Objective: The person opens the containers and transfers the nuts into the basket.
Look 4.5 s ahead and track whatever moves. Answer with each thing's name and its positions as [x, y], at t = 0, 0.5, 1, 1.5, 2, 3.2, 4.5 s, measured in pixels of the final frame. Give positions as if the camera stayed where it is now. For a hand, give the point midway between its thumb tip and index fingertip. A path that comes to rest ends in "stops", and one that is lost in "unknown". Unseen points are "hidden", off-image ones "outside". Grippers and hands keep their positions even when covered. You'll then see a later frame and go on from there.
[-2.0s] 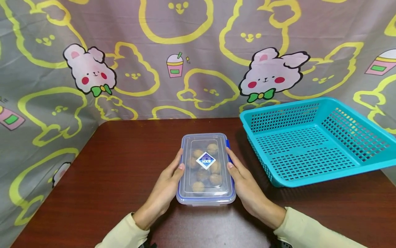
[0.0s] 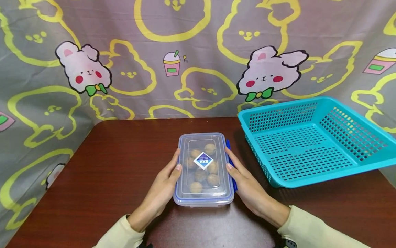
clear plastic lid with blue clips: [203, 166] [203, 166] [203, 166] [203, 166] [203, 166] [200, 162] [186, 144]
left hand: [180, 157] [180, 157] [178, 159] [177, 161] [179, 163] [175, 157] [155, 153]
right hand: [225, 156] [227, 158] [228, 159] [228, 159] [226, 160] [225, 155] [216, 148]

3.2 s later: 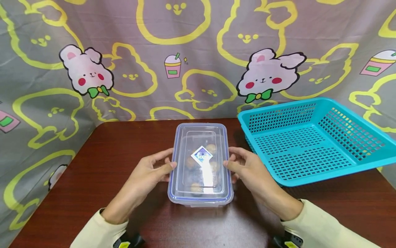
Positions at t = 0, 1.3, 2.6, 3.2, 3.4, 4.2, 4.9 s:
clear plastic lid with blue clips: [201, 161] [187, 144] [144, 163] [135, 163] [133, 164] [136, 167] [136, 167]
left hand: [176, 157] [157, 152] [121, 154] [111, 151] [107, 152] stops
right hand: [225, 155] [217, 147] [173, 151] [160, 152] [157, 152] [152, 157] [151, 155]

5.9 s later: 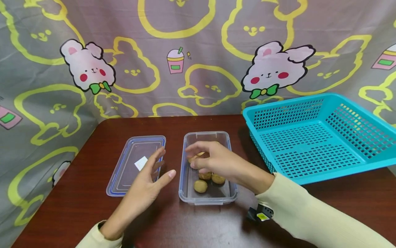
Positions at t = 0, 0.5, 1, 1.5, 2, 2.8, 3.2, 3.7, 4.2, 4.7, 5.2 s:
light tan walnut: [200, 186] [200, 186] [200, 186] [200, 186] [192, 188] [190, 190] [192, 186] [213, 170] [249, 125] [265, 117] [263, 133]
left hand: [169, 158] [185, 170] [192, 176] stops
right hand: [187, 159] [197, 172] [202, 179] [196, 183] [193, 186] [189, 192] [190, 188] [208, 169] [246, 124] [263, 118] [261, 134]

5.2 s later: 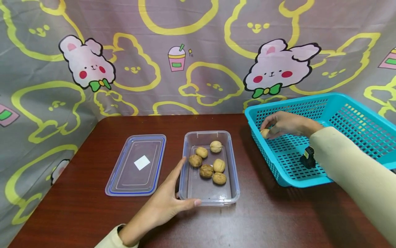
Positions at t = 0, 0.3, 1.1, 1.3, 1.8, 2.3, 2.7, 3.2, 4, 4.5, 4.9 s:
dark brown walnut: [206, 172] [206, 172] [206, 172] [206, 172] [206, 172] [206, 172] [206, 172] [199, 174] [194, 177] [193, 178] [196, 169]
right hand: [263, 134] [262, 136] [267, 123] [258, 120] [221, 150] [204, 163] [200, 166] [197, 171] [193, 178] [192, 180] [194, 171]

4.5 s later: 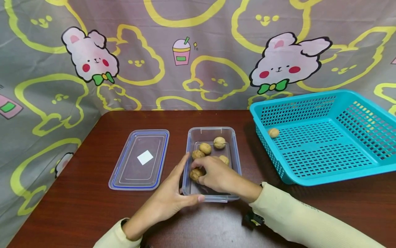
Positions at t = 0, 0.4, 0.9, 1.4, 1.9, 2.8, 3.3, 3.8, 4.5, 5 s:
dark brown walnut: [196, 175] [200, 166] [225, 147] [270, 114] [283, 111] [286, 128] stops
right hand: [195, 176] [198, 167] [221, 147] [265, 112] [279, 110] [283, 127] [284, 128] [284, 126] [259, 115] [224, 134]

